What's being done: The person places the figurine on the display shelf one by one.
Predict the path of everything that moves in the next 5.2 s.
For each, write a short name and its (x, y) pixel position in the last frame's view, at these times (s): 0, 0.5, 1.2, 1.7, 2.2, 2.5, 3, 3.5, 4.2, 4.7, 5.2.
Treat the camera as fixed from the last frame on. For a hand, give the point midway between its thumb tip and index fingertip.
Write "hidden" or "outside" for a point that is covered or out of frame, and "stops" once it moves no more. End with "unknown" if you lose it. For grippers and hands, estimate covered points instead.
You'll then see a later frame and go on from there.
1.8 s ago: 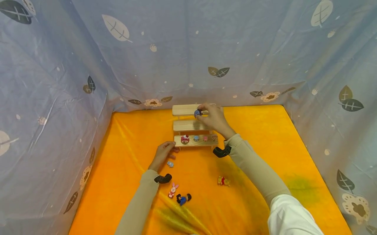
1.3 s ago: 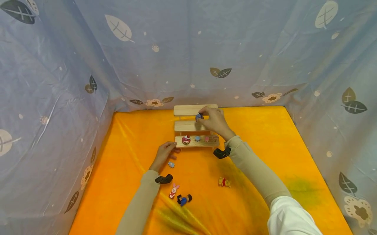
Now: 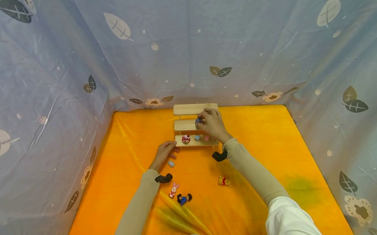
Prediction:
right hand: (198, 122) (197, 123) (197, 121) (202, 119) (211, 133) (215, 143) (224, 156) (226, 165) (221, 181) (222, 183) (221, 177)

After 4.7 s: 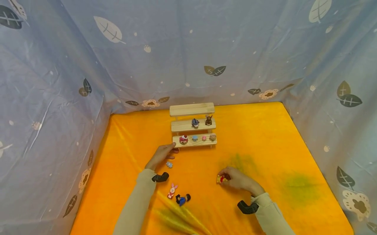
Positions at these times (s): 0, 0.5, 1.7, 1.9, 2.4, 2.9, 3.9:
yellow bear figurine in red shirt: (221, 179) (219, 175) (216, 162) (214, 159) (207, 147) (202, 137) (188, 117)
right hand: (220, 181) (218, 176) (215, 161) (213, 158) (207, 148) (203, 133) (188, 113)

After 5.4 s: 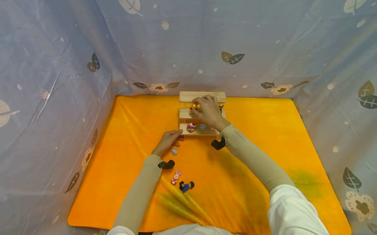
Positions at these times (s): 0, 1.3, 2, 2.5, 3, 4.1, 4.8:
right hand: (193, 107) (192, 108) (190, 111) (195, 132) (194, 146) (183, 177) (183, 191)

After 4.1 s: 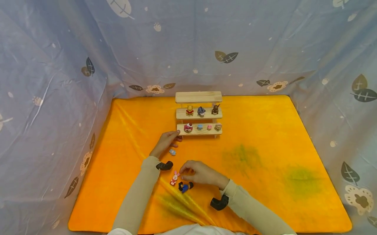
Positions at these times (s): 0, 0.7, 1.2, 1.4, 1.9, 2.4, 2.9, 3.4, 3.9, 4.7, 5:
black-haired figurine in blue top: (185, 187) (184, 187) (184, 183) (183, 184) (183, 184) (184, 183) (184, 177) (189, 161) (194, 148) (201, 122) (205, 109)
right hand: (181, 177) (182, 192) (180, 184) (183, 186) (179, 184) (182, 185) (183, 177) (188, 159) (193, 146) (202, 118) (205, 106)

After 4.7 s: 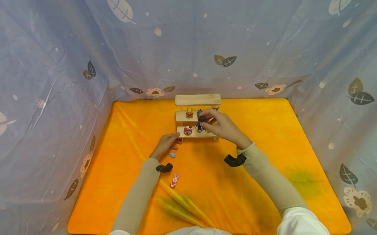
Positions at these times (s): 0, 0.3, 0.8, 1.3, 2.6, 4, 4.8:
black-haired figurine in blue top: (200, 124) (204, 111) (209, 100) (213, 91) (213, 94) stops
right hand: (201, 120) (205, 108) (210, 97) (214, 87) (214, 90) (218, 82) (196, 106)

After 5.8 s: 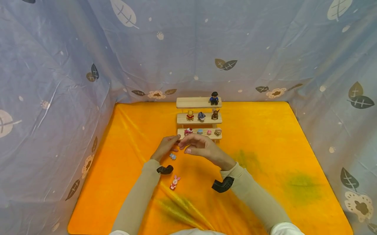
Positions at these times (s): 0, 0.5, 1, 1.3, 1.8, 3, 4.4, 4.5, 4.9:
pink long-eared figurine: (175, 183) (175, 183) (175, 183) (175, 183) (173, 184) (176, 180) (181, 171) (183, 169) (185, 156)
right hand: (184, 146) (174, 163) (172, 173) (173, 178) (172, 185) (175, 182) (179, 168) (180, 165) (184, 154)

